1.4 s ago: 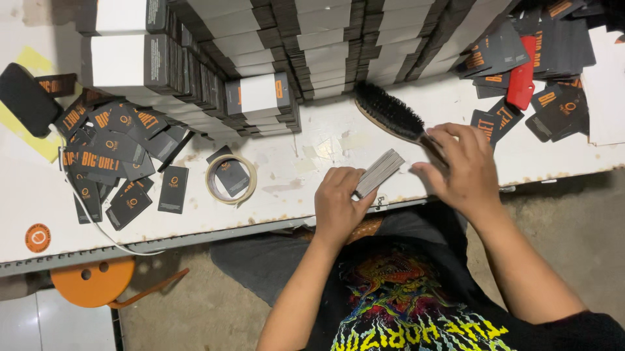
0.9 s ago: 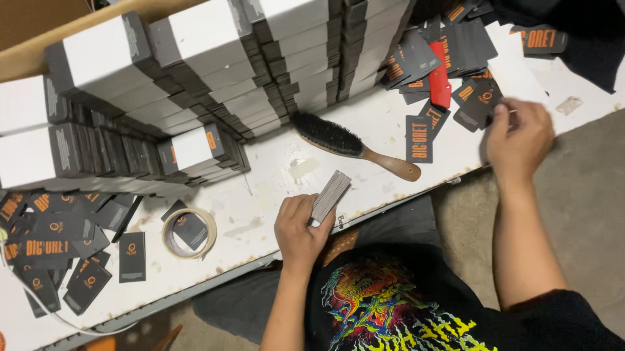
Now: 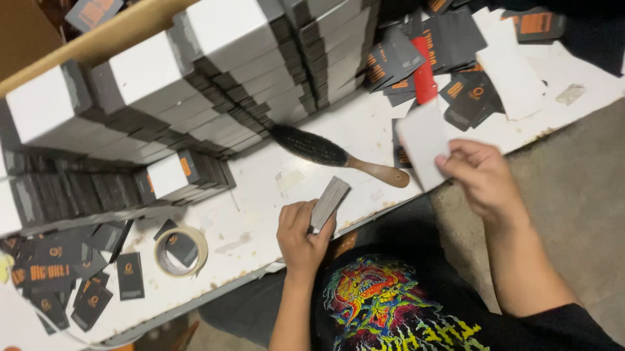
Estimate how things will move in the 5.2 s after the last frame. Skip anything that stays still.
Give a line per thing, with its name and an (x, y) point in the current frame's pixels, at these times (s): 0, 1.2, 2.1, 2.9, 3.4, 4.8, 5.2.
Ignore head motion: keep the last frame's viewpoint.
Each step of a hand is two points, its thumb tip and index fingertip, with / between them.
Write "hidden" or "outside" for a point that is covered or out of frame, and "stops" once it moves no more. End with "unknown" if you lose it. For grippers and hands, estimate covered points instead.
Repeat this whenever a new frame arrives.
stack of black cards: (329, 203) (327, 199) (324, 200) (327, 198) (332, 193) (347, 305) (334, 267)
white paper strip: (425, 143) (339, 206) (342, 208) (333, 203) (344, 203) (348, 315) (347, 278)
left hand: (330, 211)/(319, 202) (325, 213)/(309, 203) (322, 211)/(312, 191) (333, 212)/(316, 189) (329, 213)/(317, 210) (339, 314)/(346, 290) (341, 288)/(339, 268)
right hand: (438, 162)/(440, 149) (336, 199)/(358, 212) (340, 207)/(356, 204) (328, 202)/(353, 198) (335, 212)/(351, 193) (344, 329)/(318, 276) (342, 286)/(343, 253)

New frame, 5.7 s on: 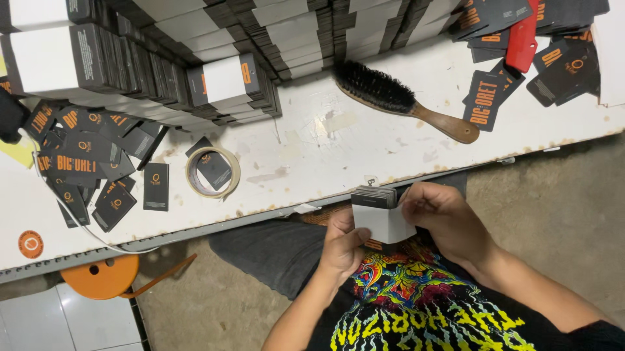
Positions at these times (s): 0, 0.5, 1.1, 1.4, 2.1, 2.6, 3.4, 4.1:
stack of black cards: (377, 214) (367, 202) (372, 187) (400, 175) (391, 184) (357, 182) (349, 161) (345, 163)
white paper strip: (389, 223) (412, 142) (440, 79) stops
white paper strip: (611, 63) (611, 63) (611, 63) (611, 63) (611, 63) (624, 42) (396, 173) (368, 179)
left hand: (371, 230)/(371, 212) (367, 218)/(369, 201) (370, 205)/(359, 190) (360, 252)/(330, 197) (398, 202)/(392, 193) (362, 195)/(359, 189) (348, 175)/(338, 162) (348, 171)/(322, 152)
right hand: (400, 204)/(402, 210) (435, 148)/(454, 110) (386, 212)/(387, 181) (410, 201)/(410, 169) (396, 211)/(390, 183) (609, 62)/outside (405, 181)/(402, 166) (372, 179)/(374, 170)

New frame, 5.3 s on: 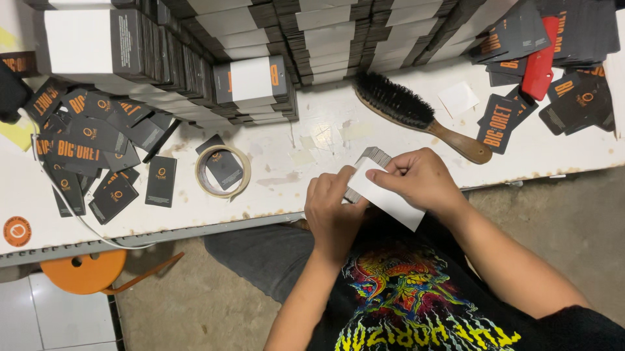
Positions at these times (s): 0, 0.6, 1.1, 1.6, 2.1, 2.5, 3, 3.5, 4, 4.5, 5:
stack of black cards: (366, 174) (368, 171) (369, 168) (357, 168) (371, 197) (383, 229) (373, 236) (389, 191) (395, 181) (381, 182) (379, 175)
white paper strip: (386, 193) (373, 179) (371, 170) (380, 179) (384, 206) (385, 249) (373, 253) (386, 204) (392, 193) (375, 191) (371, 180)
left hand: (371, 183)/(352, 173) (366, 188)/(355, 166) (373, 188)/(358, 187) (368, 184)/(347, 175) (364, 207)/(361, 197) (369, 244)/(381, 234) (356, 232)/(388, 246) (378, 227)/(340, 183) (402, 200)/(379, 176) (385, 200)/(366, 172) (387, 199)/(367, 167)
right hand: (376, 179)/(385, 189) (367, 181)/(389, 177) (367, 177)/(391, 174) (379, 195)/(387, 163) (393, 194)/(395, 190) (388, 235)/(398, 216) (379, 265)/(363, 219) (372, 197)/(378, 172) (377, 175)/(384, 168) (383, 188)/(391, 160) (379, 177)/(386, 144)

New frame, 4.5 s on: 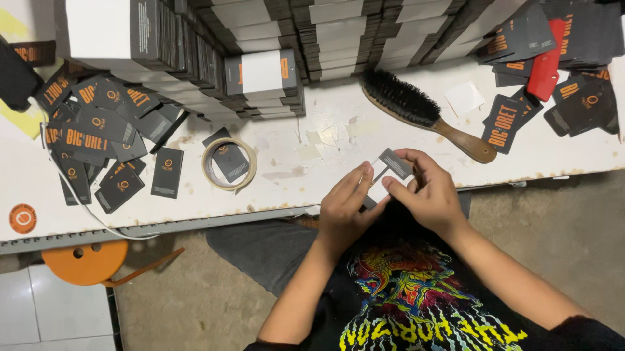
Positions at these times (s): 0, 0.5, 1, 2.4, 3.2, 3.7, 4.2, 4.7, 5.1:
wooden brush with black bristles: (422, 111) (422, 111) (422, 111) (537, 95) (514, 114) stops
left hand: (391, 194)/(373, 165) (392, 193)/(373, 162) (385, 188)/(374, 165) (371, 189)/(381, 177) (368, 190)/(377, 176) (368, 190)/(376, 175) (368, 190)/(378, 175) (371, 191)/(380, 177) (374, 192)/(380, 176)
right hand: (388, 183)/(397, 155) (385, 171)/(393, 139) (384, 168)/(370, 158) (536, 131)/(537, 119) (391, 167)/(385, 176) (390, 168)/(383, 177) (397, 200)/(390, 188) (408, 185)/(393, 163) (428, 114)/(427, 109)

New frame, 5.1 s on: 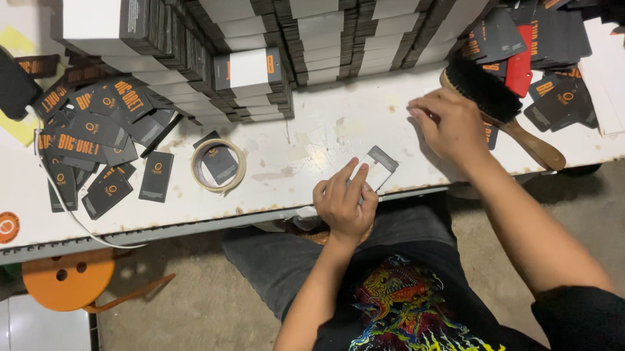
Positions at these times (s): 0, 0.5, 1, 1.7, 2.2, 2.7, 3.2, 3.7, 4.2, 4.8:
stack of black cards: (373, 171) (372, 170) (372, 172) (366, 186) (366, 189) (363, 187) (362, 186) (369, 179) stops
white paper strip: (372, 174) (371, 173) (371, 174) (370, 186) (370, 189) (366, 185) (365, 184) (369, 177) stops
left hand: (363, 184)/(368, 167) (363, 185)/(367, 168) (366, 184)/(358, 163) (380, 190)/(352, 171) (382, 190)/(358, 185) (380, 188)/(354, 187) (381, 190)/(351, 184) (381, 189)/(356, 180) (384, 190)/(361, 185) (350, 175)/(345, 184)
right hand: (412, 110)/(410, 105) (392, 96)/(387, 95) (389, 91)/(391, 97) (359, 179)/(362, 178) (356, 185)/(356, 175) (356, 176)/(353, 165) (355, 177)/(333, 164) (355, 143)/(346, 151) (365, 171)/(364, 148) (383, 179)/(374, 159)

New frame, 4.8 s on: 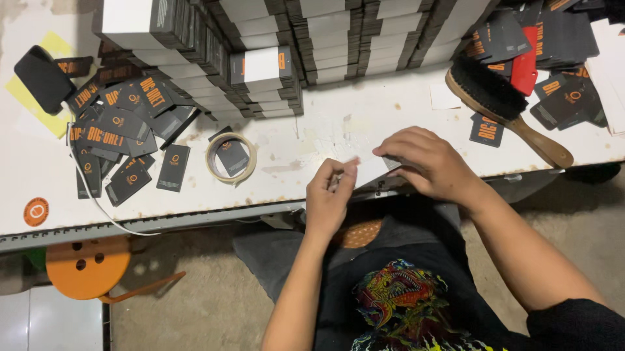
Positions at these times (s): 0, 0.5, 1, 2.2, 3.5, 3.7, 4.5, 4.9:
wooden brush with black bristles: (502, 105) (502, 105) (499, 105) (376, 176) (422, 141) (394, 157) (436, 118) (394, 150)
stack of black cards: (371, 171) (367, 159) (367, 158) (375, 151) (372, 153) (363, 159) (377, 142) (359, 154)
white paper strip: (369, 171) (367, 159) (367, 158) (375, 151) hidden hidden (377, 142) (380, 139)
left hand: (354, 167)/(350, 176) (373, 177)/(353, 158) (373, 175)/(355, 158) (369, 174)/(356, 181) (376, 163)/(366, 143) (371, 168)/(366, 150) (373, 160)/(361, 146) (369, 165)/(358, 147)
right hand: (385, 171)/(377, 152) (421, 135)/(429, 103) (523, 146)/(528, 127) (406, 213)/(403, 185) (444, 194)/(446, 176) (423, 201)/(418, 174) (449, 173)/(454, 151) (412, 197)/(410, 173)

